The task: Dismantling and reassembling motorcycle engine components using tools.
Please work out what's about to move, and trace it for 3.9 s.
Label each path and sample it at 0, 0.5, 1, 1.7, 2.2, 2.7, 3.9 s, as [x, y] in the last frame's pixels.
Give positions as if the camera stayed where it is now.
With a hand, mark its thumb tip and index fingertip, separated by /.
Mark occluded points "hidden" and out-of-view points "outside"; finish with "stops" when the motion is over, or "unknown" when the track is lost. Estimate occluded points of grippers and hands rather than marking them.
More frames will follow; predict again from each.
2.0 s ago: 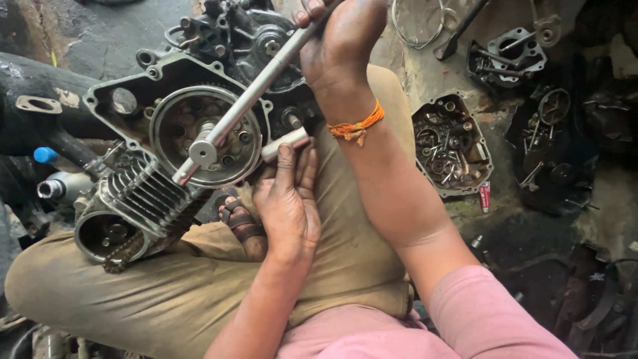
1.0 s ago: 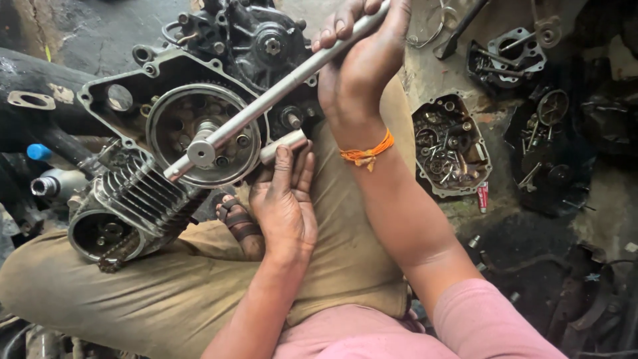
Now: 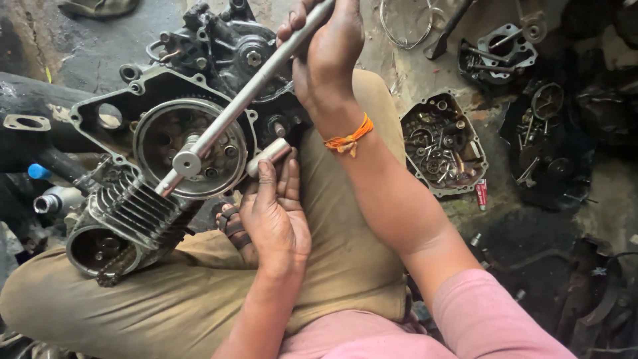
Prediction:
steel sliding T-handle socket wrench: [249, 93] [274, 107] [276, 106] [278, 126] [277, 143] [279, 133] [286, 104]
right hand: outside/[315, 9] [394, 24]/[355, 43] [394, 23]/[356, 41] [403, 63]/[365, 77] [406, 103]/[372, 110] [399, 76]/[366, 88] [398, 8]/[362, 35]

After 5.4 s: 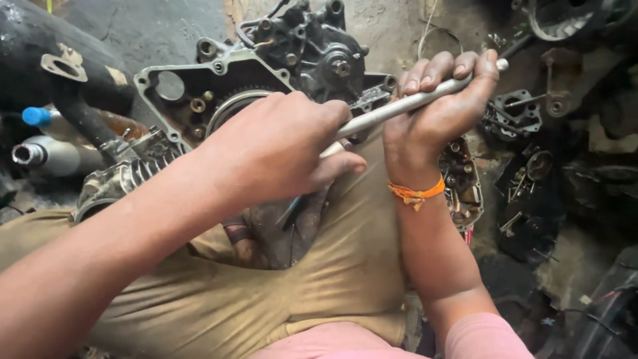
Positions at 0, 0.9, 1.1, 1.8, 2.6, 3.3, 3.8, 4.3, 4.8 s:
steel sliding T-handle socket wrench: [367, 120] [351, 128] [344, 125] [356, 119] [184, 30] [225, 97] [218, 41] [203, 48] [224, 68]
short steel cylindrical pin: [333, 151] [333, 148] [332, 148] hidden hidden hidden hidden hidden [320, 170]
motorcycle engine with flywheel: [224, 125] [224, 125] [224, 125] [224, 125] [200, 124] [188, 144] [158, 144] [174, 145] [224, 129]
left hand: [356, 169]/[323, 138] [341, 151]/[333, 140] [334, 147]/[334, 135] [331, 140]/[343, 129] [264, 103]/[256, 93] [255, 92]/[249, 81] [233, 91]/[234, 73] [232, 74]/[233, 67] [266, 70]/[265, 65]
right hand: [498, 54]/[461, 76] [485, 36]/[446, 64] [541, 115]/[476, 70] [581, 128]/[549, 58] unknown

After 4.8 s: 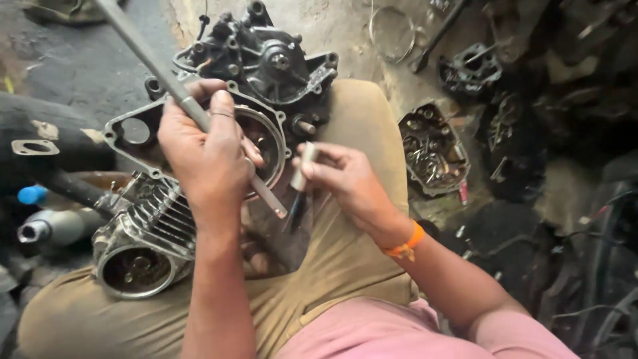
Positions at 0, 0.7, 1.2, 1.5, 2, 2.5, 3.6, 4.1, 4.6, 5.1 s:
steel sliding T-handle socket wrench: [184, 100] [212, 65] [329, 122] [332, 133] [335, 126] [334, 110] [330, 92] [324, 104] [318, 93] [322, 86]
short steel cylindrical pin: [303, 167] [300, 151] [295, 158] [288, 170] hidden hidden [304, 142] stops
motorcycle engine with flywheel: [204, 155] [228, 123] [220, 129] [214, 136] [214, 136] [214, 136] [214, 136] [214, 136] [218, 140] [228, 145]
left hand: [223, 90]/[221, 86] [259, 91]/[241, 75] [298, 148]/[305, 128] [301, 160]/[301, 149] [311, 162]/[310, 138] [307, 151]/[310, 129] [289, 137]/[276, 104] [304, 134]/[288, 123] [301, 135]/[289, 135] [302, 128]/[290, 124]
right hand: [305, 169]/[297, 151] [310, 150]/[304, 135] [304, 153]/[296, 145] [301, 154]/[293, 153] [301, 150]/[295, 148] [300, 150]/[292, 143] [326, 146]/[320, 141] outside/[404, 21] outside/[392, 20] outside/[385, 19]

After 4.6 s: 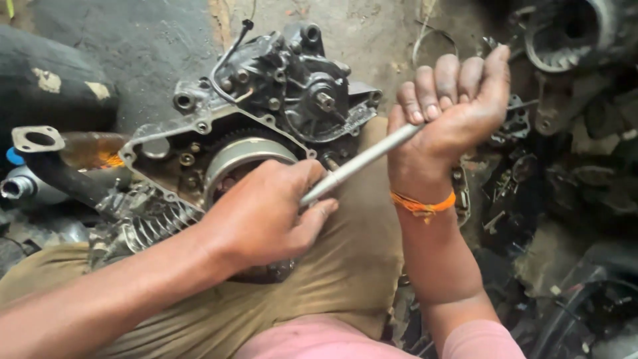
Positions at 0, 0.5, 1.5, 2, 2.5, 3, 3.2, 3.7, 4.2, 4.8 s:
steel sliding T-handle socket wrench: [361, 162] [366, 149] [345, 117] [338, 108] [338, 123] [276, 279] [291, 262] [290, 274] [287, 285] [296, 287]
motorcycle engine with flywheel: [229, 170] [239, 173] [236, 181] [237, 185] [242, 196] [239, 209] [239, 209] [239, 209] [240, 168] [239, 175]
left hand: [329, 207]/[315, 200] [332, 196]/[319, 185] [322, 179]/[315, 162] [319, 169]/[317, 160] [337, 183]/[328, 179] [332, 193]/[330, 188] [341, 188]/[329, 188] [279, 245]/[247, 226] [93, 271]/[77, 289] [74, 280]/[62, 282]
right hand: [513, 48]/[470, 103] [498, 29]/[460, 94] outside/[416, 12] outside outside [347, 135]/[331, 111] [331, 287]/[316, 282] [283, 305]/[259, 356] [286, 301]/outside [305, 282]/outside

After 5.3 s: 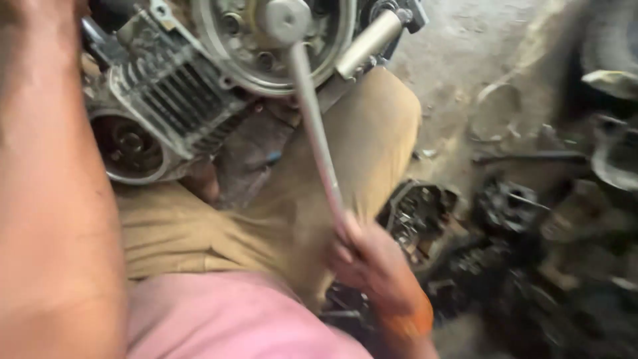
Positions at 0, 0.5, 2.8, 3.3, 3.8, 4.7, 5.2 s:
steel sliding T-handle socket wrench: [319, 145] [300, 155] hidden hidden hidden hidden hidden
short steel cylindrical pin: [369, 44] [369, 44] hidden hidden hidden hidden [474, 60]
motorcycle engine with flywheel: [234, 50] [162, 42] hidden [264, 20] [259, 1] [232, 10] outside
right hand: [348, 216]/[348, 243] [379, 223]/[386, 223] [367, 62]/[359, 41] [390, 84]/[408, 33] [380, 31]/[371, 29] [361, 53]/[343, 36] [454, 97]/[485, 78]

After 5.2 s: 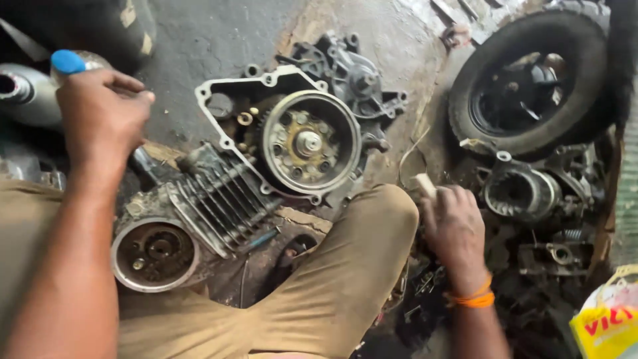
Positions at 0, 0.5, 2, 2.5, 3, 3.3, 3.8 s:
motorcycle engine with flywheel: [269, 165] [273, 156] [276, 143] [269, 168] [267, 184] [272, 182] [279, 182]
steel flywheel nut: [308, 143] [308, 143] [320, 127] [321, 171] [321, 179] [328, 177] [332, 178]
left hand: [152, 95]/[142, 93] [166, 86]/[139, 84] [164, 82]/[130, 38] [215, 50]/outside unknown
right hand: [415, 204]/[426, 193] [396, 234]/[402, 228] [315, 143]/[341, 146] [318, 181]/[325, 173] [328, 201]/[326, 184] [340, 205]/[332, 183] [340, 204]/[337, 189]

